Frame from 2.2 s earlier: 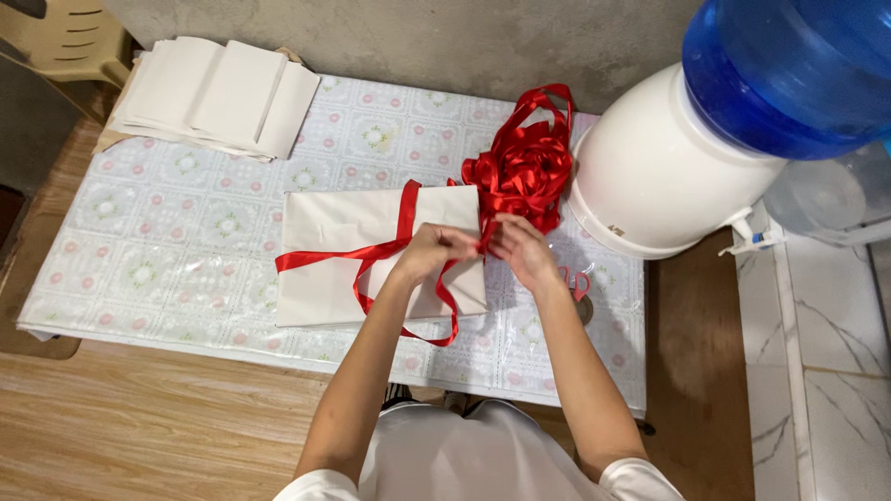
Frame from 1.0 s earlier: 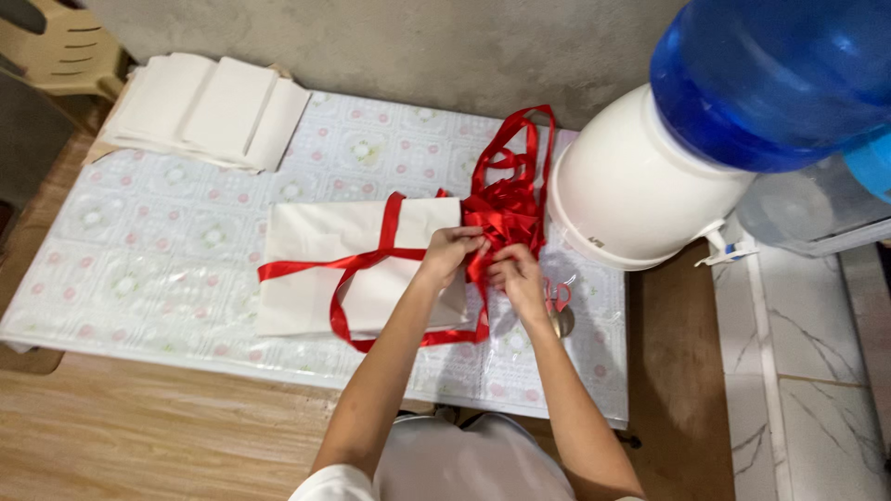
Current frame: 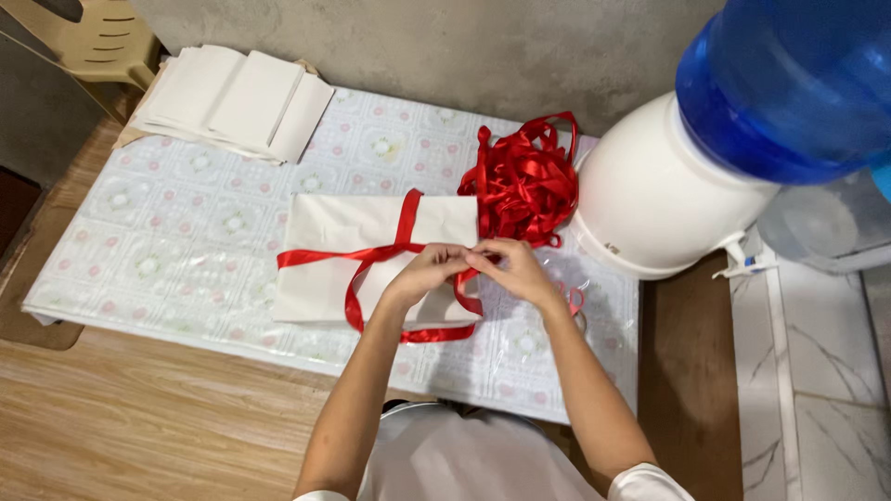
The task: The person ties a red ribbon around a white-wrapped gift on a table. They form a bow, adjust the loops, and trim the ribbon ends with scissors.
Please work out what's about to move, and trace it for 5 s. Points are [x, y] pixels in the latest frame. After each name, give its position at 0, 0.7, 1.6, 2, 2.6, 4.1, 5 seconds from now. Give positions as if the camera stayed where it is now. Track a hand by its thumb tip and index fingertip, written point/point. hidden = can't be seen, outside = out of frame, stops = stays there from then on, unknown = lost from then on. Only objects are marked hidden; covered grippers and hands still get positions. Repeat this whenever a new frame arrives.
red satin ribbon: [480, 234] [450, 267] [447, 268] [435, 272] [448, 264] [440, 274] [451, 270]
left hand: [472, 263]/[477, 271] [399, 402]/[401, 397] [362, 347]/[360, 344] [371, 380]/[369, 370] [372, 337]/[379, 332] [377, 352]/[374, 348] [383, 325]/[367, 330]
right hand: [473, 257]/[471, 255] [393, 374]/[413, 392] [417, 370]/[419, 361] [374, 339]/[373, 337] [391, 366]/[395, 368] [379, 334]/[380, 328] [404, 344]/[410, 335]

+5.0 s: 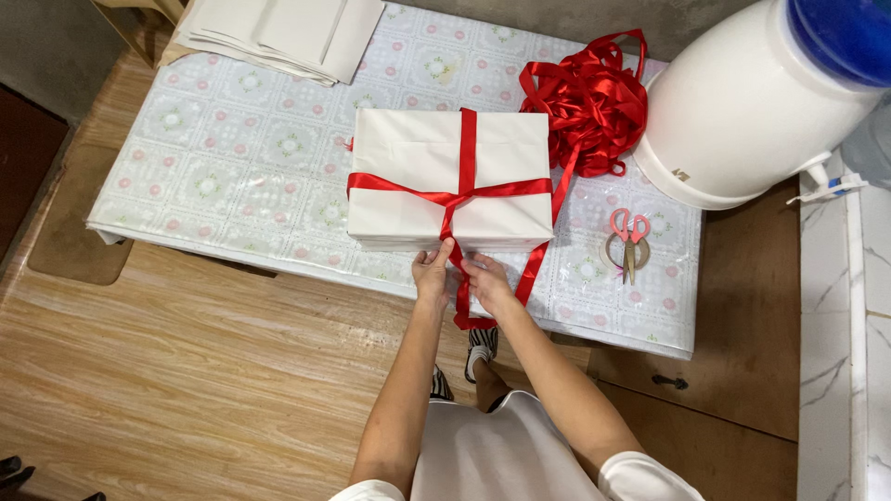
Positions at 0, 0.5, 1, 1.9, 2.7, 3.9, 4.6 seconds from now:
white-wrapped gift box: [450, 177] [451, 171] [447, 171] [448, 164] [437, 146] [420, 151] [414, 165]
red satin ribbon: [515, 188] [512, 180] [509, 180] [511, 167] [514, 130] [509, 159] [526, 160]
left hand: [449, 240]/[424, 251] [453, 230]/[427, 240] [402, 243]/[428, 236] [397, 241]/[429, 230] [444, 203]/[431, 207] [396, 186]/[406, 193] [378, 217]/[388, 220]
right hand: [465, 263]/[468, 256] [466, 251]/[464, 243] [463, 247]/[463, 238] [467, 252]/[465, 230] [444, 283]/[440, 262] [492, 231]/[495, 223] [516, 191]/[506, 193]

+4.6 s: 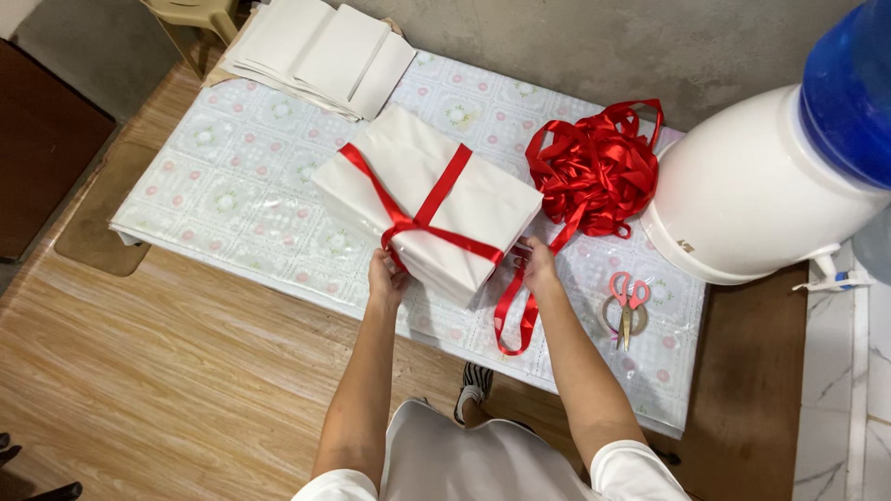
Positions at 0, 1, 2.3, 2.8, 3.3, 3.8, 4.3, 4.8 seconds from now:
white-wrapped gift box: [426, 202] [425, 209] [425, 198] [434, 202] [420, 220] [416, 212] stops
red satin ribbon: [536, 209] [539, 207] [546, 193] [535, 190] [513, 207] [492, 216] [492, 209] [496, 217]
left hand: [385, 247]/[395, 251] [434, 213]/[421, 215] [530, 236]/[540, 209] [522, 228]/[536, 207] [416, 262]/[395, 236] [388, 279]/[384, 268] [374, 263]/[370, 256] [368, 259]/[345, 241]
right hand: [523, 238]/[514, 238] [514, 256]/[511, 254] [534, 211]/[531, 207] [495, 180]/[496, 177] [443, 195]/[436, 190] [419, 244]/[423, 235] [422, 250]/[425, 226] [430, 222]/[449, 198]

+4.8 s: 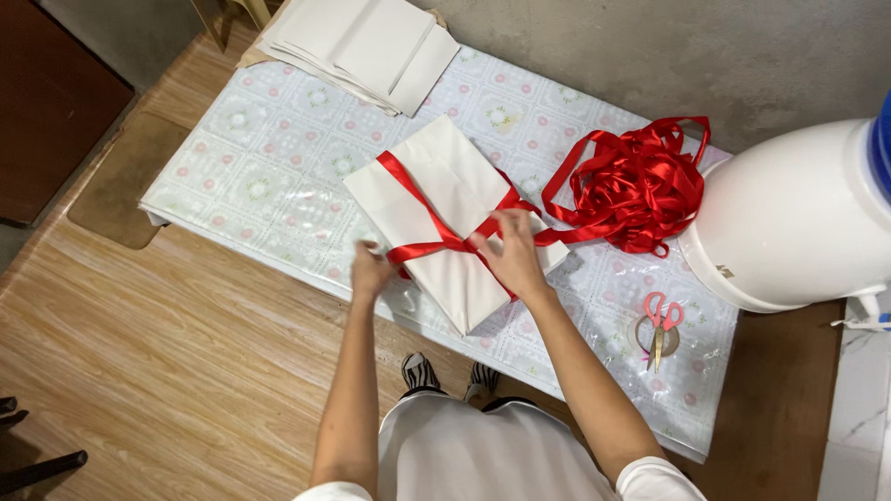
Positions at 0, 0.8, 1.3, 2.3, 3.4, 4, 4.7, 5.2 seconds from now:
white-wrapped gift box: [454, 223] [454, 223] [454, 223] [487, 227] [501, 231] stops
red satin ribbon: [536, 234] [541, 220] [548, 205] [544, 198] [550, 228] [546, 231] [555, 229] [563, 226]
left hand: [398, 263]/[376, 244] [467, 250]/[463, 232] [387, 176]/[351, 155] [490, 230]/[481, 221] [496, 205]/[498, 196] [421, 230]/[416, 222] [466, 271]/[450, 212] [504, 239]/[504, 214]
right hand: [473, 237]/[492, 214] [492, 208]/[491, 199] [494, 184]/[505, 175] [493, 141]/[494, 139] [494, 225]/[498, 221] [501, 225]/[498, 218] [504, 222]/[501, 213] [507, 225]/[506, 216]

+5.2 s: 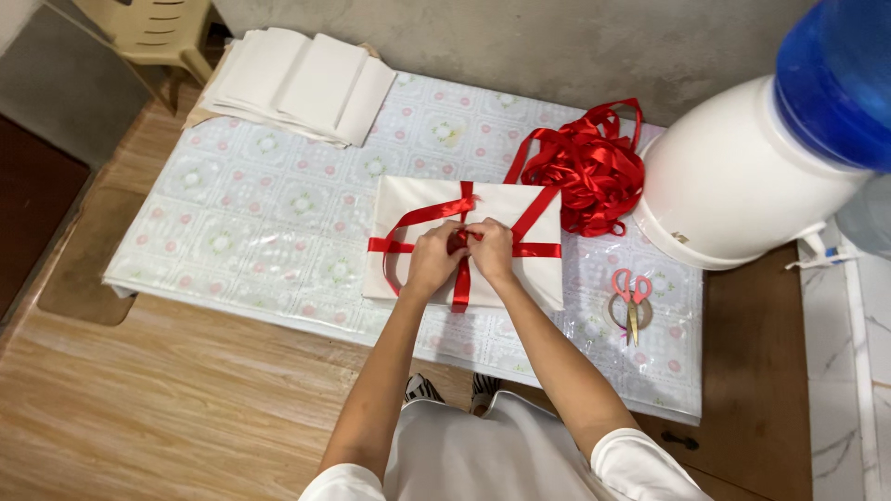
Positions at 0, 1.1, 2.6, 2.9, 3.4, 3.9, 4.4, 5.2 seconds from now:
red satin ribbon: [521, 227] [526, 238] [524, 241] [525, 245] stops
left hand: [467, 249]/[462, 225] [448, 217]/[450, 216] [463, 216]/[473, 210] [478, 219]/[487, 218] [469, 221]/[482, 185] [458, 252]/[457, 249] [459, 247]/[460, 245] [461, 241]/[460, 235]
right hand: [469, 235]/[466, 227] [469, 264]/[467, 261] [464, 260]/[466, 255] [464, 261]/[466, 258] [465, 260]/[466, 257] [468, 260]/[468, 255] [471, 247]/[471, 246] [470, 256]/[474, 256]

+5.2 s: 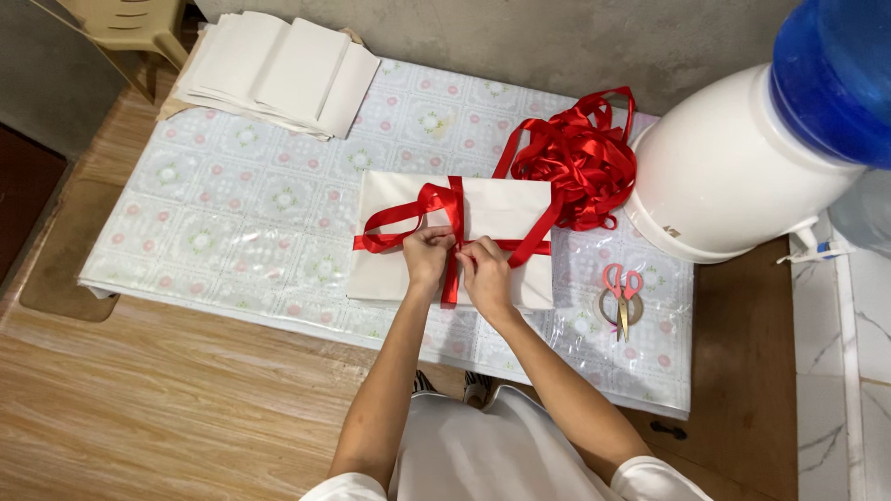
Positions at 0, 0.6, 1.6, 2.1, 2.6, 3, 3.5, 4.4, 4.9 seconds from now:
left hand: [451, 236]/[450, 229] [458, 231]/[456, 223] [459, 222]/[456, 218] [458, 225]/[455, 221] [461, 228]/[458, 226] [460, 226]/[458, 222] [439, 230]/[438, 220] [363, 222]/[351, 215] [426, 224]/[417, 229]
right hand: [460, 253]/[464, 253] [466, 249]/[472, 249] [461, 250]/[464, 250] [460, 253]/[457, 251] [476, 207]/[478, 201] [463, 236]/[469, 232] stops

